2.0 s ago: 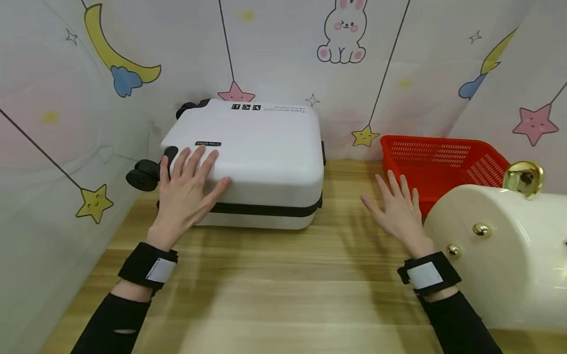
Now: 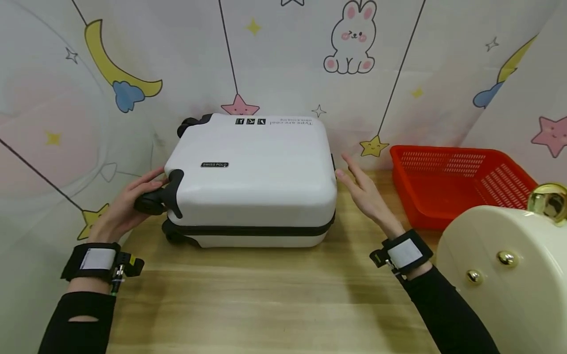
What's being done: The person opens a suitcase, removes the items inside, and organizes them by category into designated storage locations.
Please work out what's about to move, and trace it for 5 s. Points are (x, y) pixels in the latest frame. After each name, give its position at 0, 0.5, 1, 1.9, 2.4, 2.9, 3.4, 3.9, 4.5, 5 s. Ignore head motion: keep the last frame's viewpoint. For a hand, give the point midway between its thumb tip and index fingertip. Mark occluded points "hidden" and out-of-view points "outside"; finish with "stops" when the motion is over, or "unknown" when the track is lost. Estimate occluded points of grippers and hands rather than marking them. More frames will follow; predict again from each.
white hard-shell suitcase: (251, 180) (256, 181) (264, 187) (269, 194) stops
left hand: (162, 175) (164, 183) (176, 199) (189, 177) (190, 181) (184, 181) (183, 205) (186, 245) (186, 259) (190, 269)
right hand: (335, 162) (322, 159) (309, 170) (323, 165) (323, 165) (320, 181) stops

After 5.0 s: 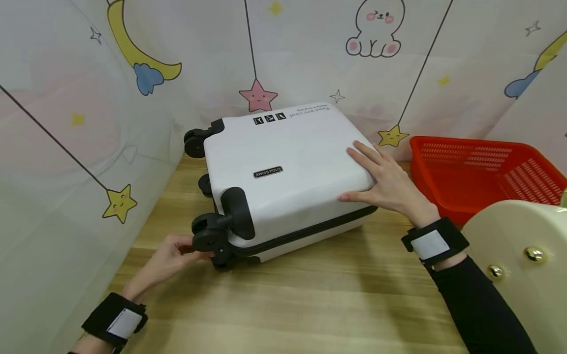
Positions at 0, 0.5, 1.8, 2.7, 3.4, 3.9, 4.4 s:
left hand: (208, 252) (220, 260) (300, 254) (263, 212) (240, 217) (222, 213) (204, 209)
right hand: (340, 174) (341, 173) (343, 176) (293, 254) (312, 247) (361, 233) (378, 235)

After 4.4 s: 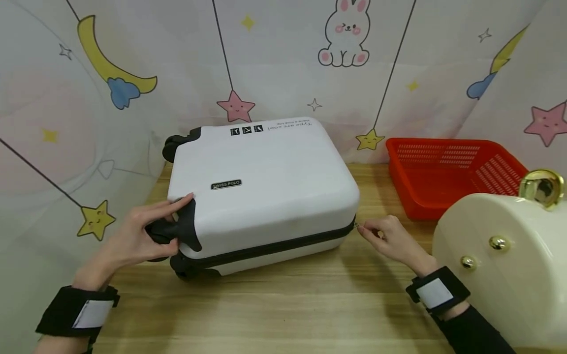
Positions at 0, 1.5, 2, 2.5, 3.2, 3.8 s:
white hard-shell suitcase: (261, 195) (249, 195) stops
left hand: (182, 219) (321, 242) (329, 236) (328, 235) (327, 233) (314, 223)
right hand: (357, 235) (342, 251) (343, 256) (345, 249) (333, 180) (328, 165)

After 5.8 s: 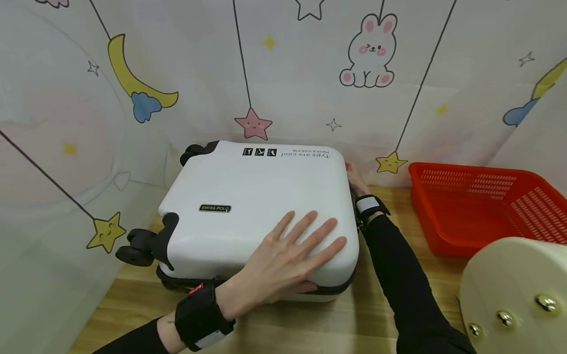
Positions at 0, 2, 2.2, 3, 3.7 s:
white hard-shell suitcase: (259, 218) (257, 223) (258, 222) (270, 219) (284, 212)
left hand: (324, 266) (336, 217) (336, 208) (250, 203) (259, 141)

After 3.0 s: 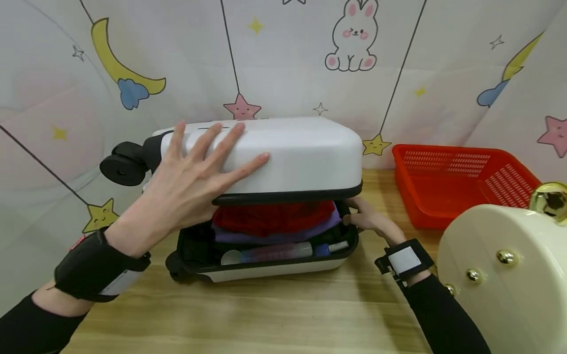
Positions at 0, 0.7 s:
white hard-shell suitcase: (261, 202) (275, 194)
left hand: (242, 183) (248, 123)
right hand: (335, 207) (343, 187)

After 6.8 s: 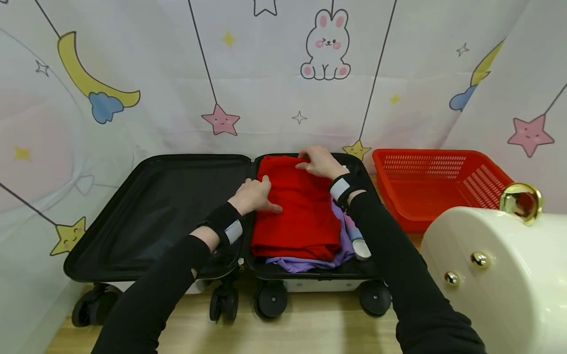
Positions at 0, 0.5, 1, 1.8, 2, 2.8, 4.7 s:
folded red garment: (296, 207) (298, 207) (306, 194) (304, 197) (304, 198) (304, 199) hidden
left hand: (270, 195) (271, 234) (281, 197) (269, 164) (268, 170) (289, 184) unknown

